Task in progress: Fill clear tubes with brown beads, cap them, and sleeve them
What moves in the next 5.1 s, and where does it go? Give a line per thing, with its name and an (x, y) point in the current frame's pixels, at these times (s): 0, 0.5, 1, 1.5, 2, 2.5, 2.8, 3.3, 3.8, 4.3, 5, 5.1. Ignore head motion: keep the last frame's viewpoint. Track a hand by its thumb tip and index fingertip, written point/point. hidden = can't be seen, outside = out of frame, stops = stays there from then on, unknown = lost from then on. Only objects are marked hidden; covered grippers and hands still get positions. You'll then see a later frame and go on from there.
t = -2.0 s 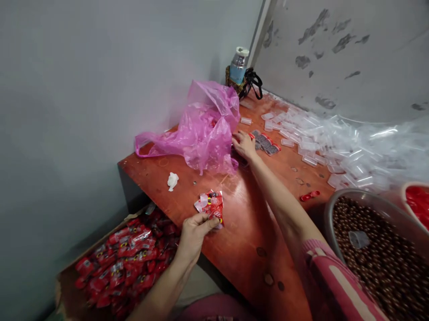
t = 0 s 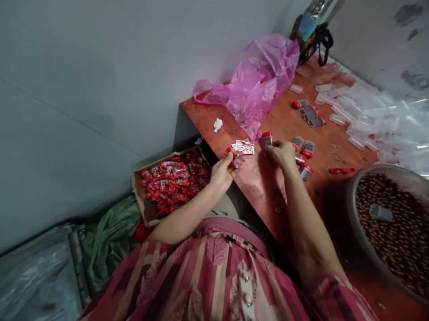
red-capped tube of brown beads: (262, 164) (253, 170) (260, 170) (263, 171) (262, 169) (261, 168) (265, 173) (249, 172) hidden hidden hidden hidden
red printed sleeve: (235, 159) (245, 158) (254, 153) (262, 154) (260, 154) (259, 155) (264, 159) (245, 166) hidden hidden hidden hidden
red printed sleeve: hidden hidden hidden hidden hidden hidden hidden hidden hidden (247, 144) (236, 156) (237, 157)
left hand: (232, 152)/(232, 156) (243, 150)/(241, 156) (264, 160)/(259, 162) (270, 162)/(266, 165) (270, 163)/(266, 166) (268, 165)/(265, 167) (271, 170)/(268, 175) (252, 179)/(251, 180) (243, 155)/(244, 146) (245, 148)/(249, 146) (240, 158)/(235, 163) (240, 158)/(235, 163)

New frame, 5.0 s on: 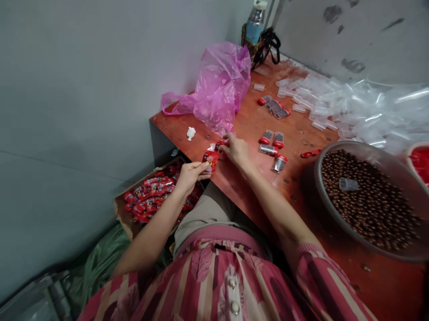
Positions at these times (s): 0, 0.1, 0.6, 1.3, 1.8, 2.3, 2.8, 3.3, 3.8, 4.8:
red-capped tube of brown beads: (269, 150) (269, 150) (269, 150) (255, 154) (233, 175) (235, 171) (237, 171) (232, 176) (225, 172) (211, 174)
red printed sleeve: (210, 161) (211, 162) (229, 163) (222, 168) (220, 160) (228, 157) (233, 155) (236, 161) (223, 156) (208, 169)
left hand: (213, 162)/(211, 168) (213, 162)/(212, 168) (232, 167)/(230, 173) (223, 162)/(223, 168) (221, 155)/(220, 162) (233, 162)/(232, 164) (239, 164)/(236, 171) (240, 172)/(233, 179) (229, 163)/(231, 166) (216, 177)/(218, 176)
right hand: (219, 147)/(222, 141) (220, 146)/(223, 140) (226, 162)/(228, 155) (256, 158)/(256, 147) (233, 182)/(233, 178) (232, 179)/(234, 177) (236, 176)/(238, 175) (245, 163)/(243, 161) (241, 165)/(243, 161) (229, 181)/(238, 177)

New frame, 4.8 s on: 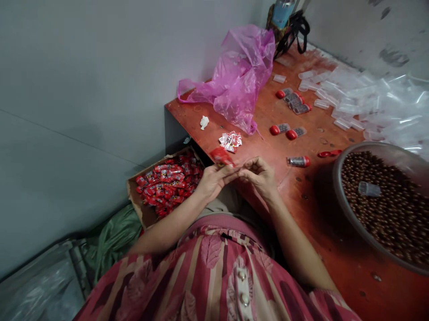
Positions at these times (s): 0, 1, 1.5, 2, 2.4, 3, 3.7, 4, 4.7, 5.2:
red-capped tube of brown beads: (298, 161) (298, 161) (298, 161) (279, 149) (246, 164) (248, 163) (241, 163) (238, 162) hidden hidden
red printed sleeve: hidden (235, 137) (239, 157) (232, 155) (239, 153) (243, 148) (236, 149) (234, 148) hidden hidden
left hand: (229, 165)/(230, 165) (236, 144)/(238, 142) (244, 156)/(236, 163) (233, 145)/(232, 151) (237, 143)/(236, 148) (252, 154)/(248, 160) (244, 158)/(243, 163) (239, 155)/(240, 162) (211, 162)/(219, 163) (231, 142)/(233, 140)
right hand: (241, 170)/(250, 168) (242, 142)/(247, 138) (262, 148)/(264, 151) (273, 154)/(277, 156) (245, 171)/(246, 170) (246, 170)/(249, 171) (245, 172)/(248, 167) (242, 174)/(247, 168) (247, 160)/(249, 159) (242, 156)/(244, 158)

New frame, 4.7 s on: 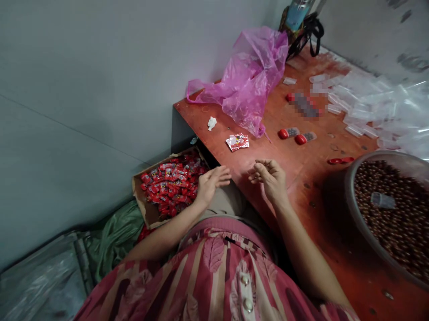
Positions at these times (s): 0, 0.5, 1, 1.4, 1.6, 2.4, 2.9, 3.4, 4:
red-capped tube of brown beads: (288, 133) (288, 133) (288, 133) (288, 133) (288, 133) (275, 143) (260, 163) (262, 163) (263, 159)
red printed sleeve: hidden hidden (243, 145) (247, 146) (245, 156) (238, 149) (252, 149) (260, 146) (262, 146)
left hand: (218, 163)/(225, 164) (237, 144)/(240, 142) (241, 146)/(240, 147) (247, 148)/(246, 139) (248, 152)/(246, 159) (241, 142)/(239, 147) (256, 144)/(251, 150) (267, 153)/(261, 160) (269, 156)/(263, 165)
right hand: (255, 163)/(256, 162) (249, 159)/(251, 161) (247, 155)/(249, 159) (252, 142)/(257, 138) (249, 152)/(251, 145) (275, 148)/(272, 150) (260, 167)/(259, 170) (262, 169)/(262, 170) (264, 166)/(267, 165)

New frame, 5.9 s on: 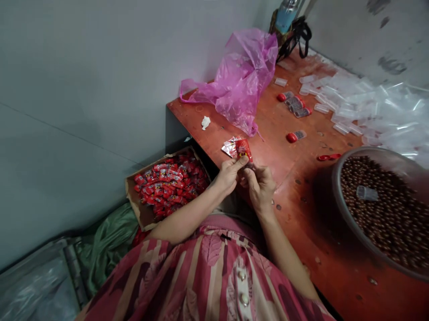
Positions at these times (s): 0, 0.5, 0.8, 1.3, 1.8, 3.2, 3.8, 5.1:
red-capped tube of brown beads: (247, 161) (252, 165) (251, 166) (250, 166) (248, 167) (244, 163) (226, 163) hidden
red printed sleeve: (243, 150) (250, 152) (250, 152) (249, 153) (247, 155) (242, 151) (221, 157) hidden
right hand: (246, 172)/(252, 170) (256, 166)/(257, 170) (255, 168)/(257, 168) (254, 168)/(256, 169) (252, 169)/(254, 170) (247, 173)/(251, 168) (230, 169)/(236, 168) (245, 142)/(252, 137)

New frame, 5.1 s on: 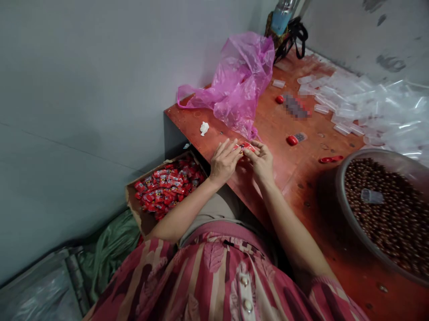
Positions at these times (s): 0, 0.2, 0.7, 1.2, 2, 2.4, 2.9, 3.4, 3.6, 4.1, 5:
red-capped tube of brown beads: (296, 139) (296, 139) (296, 139) (294, 140) (253, 172) (266, 172) (263, 174) (266, 172) (265, 172) (265, 171) (261, 171)
red printed sleeve: (245, 148) (238, 155) (229, 154) (229, 151) (243, 152) (249, 154) (252, 153) (258, 154) (260, 154) (262, 155) (257, 157)
left hand: (240, 154)/(241, 147) (235, 151)/(235, 153) (231, 151)/(228, 158) (233, 150)/(229, 157) (249, 148)/(248, 154) (255, 151)/(251, 154) (256, 150)/(255, 155) (269, 157)/(262, 165) (271, 163)/(265, 169) (273, 166)/(271, 169) (267, 165)/(262, 170)
right hand: (245, 149)/(252, 143) (239, 151)/(246, 142) (243, 144)/(245, 139) (297, 141)/(291, 140) (250, 175)/(250, 175) (262, 175)/(261, 176) (261, 178)/(260, 178) (262, 176)/(262, 176) (263, 177)/(261, 176) (263, 176)/(259, 179) (264, 181)/(267, 171)

